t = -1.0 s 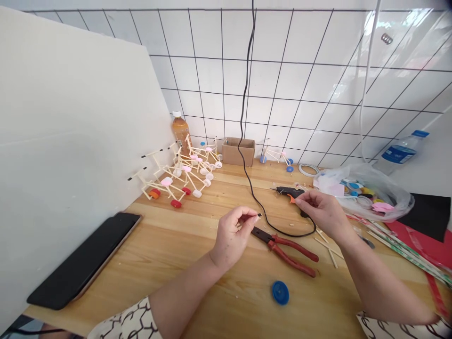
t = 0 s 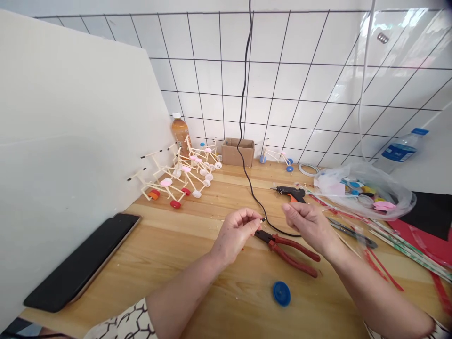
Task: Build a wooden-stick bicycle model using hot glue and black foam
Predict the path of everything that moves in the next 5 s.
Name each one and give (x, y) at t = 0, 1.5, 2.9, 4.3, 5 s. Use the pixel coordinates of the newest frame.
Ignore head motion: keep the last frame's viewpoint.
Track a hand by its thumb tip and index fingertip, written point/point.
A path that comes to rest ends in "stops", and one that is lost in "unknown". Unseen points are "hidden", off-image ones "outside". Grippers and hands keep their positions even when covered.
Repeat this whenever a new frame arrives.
short wooden stick with black tip: (259, 221) (268, 234) (258, 229) (250, 224) (259, 229)
left hand: (263, 220)/(262, 220) (273, 236)/(268, 235) (262, 221)/(263, 221) (256, 214)/(257, 219) (266, 226)/(260, 230)
right hand: (283, 207)/(295, 225) (271, 219)/(273, 231) (260, 230)/(258, 231) (261, 226)/(260, 230) (263, 230)/(264, 226)

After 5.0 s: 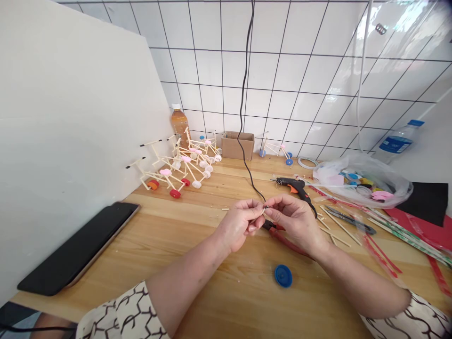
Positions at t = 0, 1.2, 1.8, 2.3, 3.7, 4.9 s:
short wooden stick with black tip: (261, 211) (267, 216) (263, 210) (257, 211) (251, 199) (265, 205)
left hand: (268, 208)/(262, 213) (272, 212)/(267, 217) (269, 208)/(262, 213) (261, 205)/(263, 210) (258, 199)/(256, 199) (265, 204)/(267, 205)
right hand: (265, 211)/(265, 208) (275, 201)/(273, 205) (269, 200)/(275, 219) (266, 208)/(266, 211) (280, 189)/(292, 211) (266, 217)/(265, 208)

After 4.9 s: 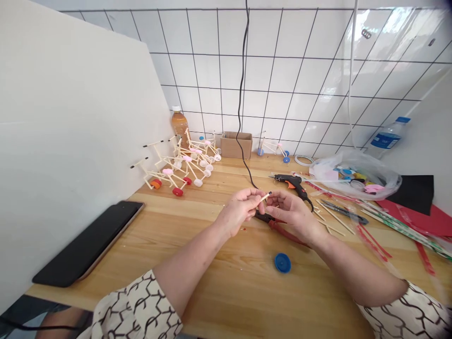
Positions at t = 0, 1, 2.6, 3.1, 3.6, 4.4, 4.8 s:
short wooden stick with black tip: (263, 198) (271, 198) (247, 196) (246, 195) (246, 195) hidden hidden
black foam sheet: (414, 193) (414, 193) (413, 190) hidden hidden (254, 173) (254, 175)
left hand: (264, 197)/(266, 198) (259, 194)/(253, 209) (240, 197)/(241, 200) (239, 197)/(241, 199) (238, 196)/(240, 197) (244, 180)/(243, 182) (245, 180)/(244, 182)
right hand: (265, 208)/(264, 200) (275, 195)/(277, 200) (420, 202)/(439, 210) unknown

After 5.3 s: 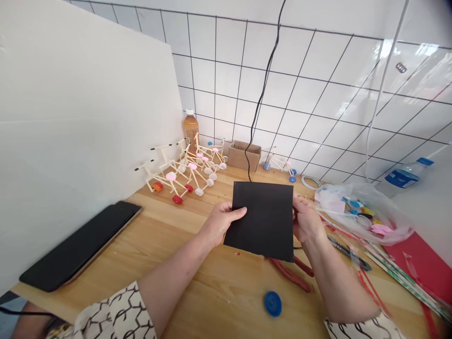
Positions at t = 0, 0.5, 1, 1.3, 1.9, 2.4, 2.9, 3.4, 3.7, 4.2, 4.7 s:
black foam sheet: (262, 219) (259, 217) (256, 216) (259, 218) (257, 220) (261, 227) (256, 229) (260, 207) (260, 221) (259, 269) (266, 230)
left hand: (250, 210)/(247, 210) (248, 209)/(243, 210) (246, 209)/(242, 209) (248, 212)/(244, 211) (248, 212)/(244, 213) (247, 209)/(250, 207) (249, 213)/(248, 210) (246, 210)/(245, 204) (243, 208)/(243, 203) (263, 246)/(265, 238) (246, 210)/(247, 207)
right hand: (287, 192)/(291, 207) (287, 204)/(293, 210) (275, 205)/(280, 209) (280, 199)/(289, 213) (276, 203)/(275, 204) (276, 207)/(274, 206) (272, 212)/(269, 210) (280, 207)/(282, 204) (292, 212)/(277, 209) (269, 240)/(266, 234) (282, 204)/(285, 206)

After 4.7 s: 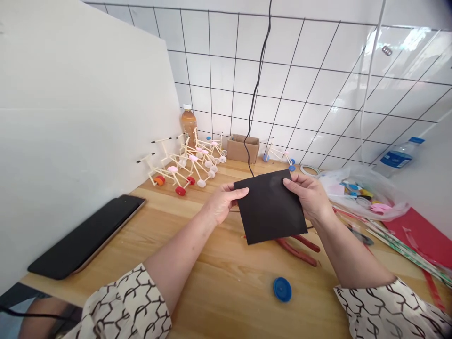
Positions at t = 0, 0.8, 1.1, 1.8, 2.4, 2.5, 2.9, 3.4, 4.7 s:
black foam sheet: (270, 207) (267, 215) (268, 217) (269, 220) (262, 230) (262, 231) (261, 231) (260, 232) (258, 235)
left hand: (250, 190)/(250, 189) (253, 199)/(251, 194) (251, 198)/(250, 192) (251, 194)/(246, 199) unknown
right hand: (284, 181)/(286, 184) (282, 201)/(280, 200) (283, 202)/(281, 194) (289, 205)/(286, 203) (279, 214)/(276, 214) (278, 215)/(274, 214) (279, 217)/(270, 204) (270, 213)/(268, 210) (269, 217)/(263, 211)

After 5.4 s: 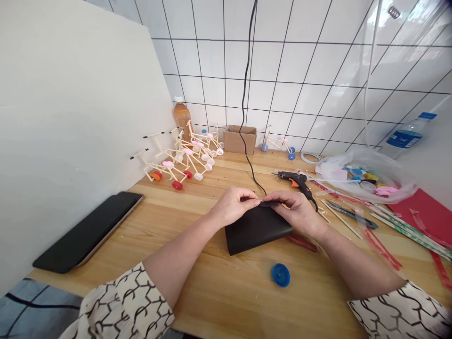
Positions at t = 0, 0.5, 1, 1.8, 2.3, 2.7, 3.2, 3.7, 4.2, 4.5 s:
right hand: (270, 204)/(261, 203) (270, 202)/(262, 201) (274, 200)/(271, 200) (269, 203)/(264, 203) (272, 203)/(265, 202) (270, 202)/(262, 204) (268, 203)/(262, 203) (267, 200)/(266, 209) (265, 203)/(266, 211) (272, 195)/(273, 204)

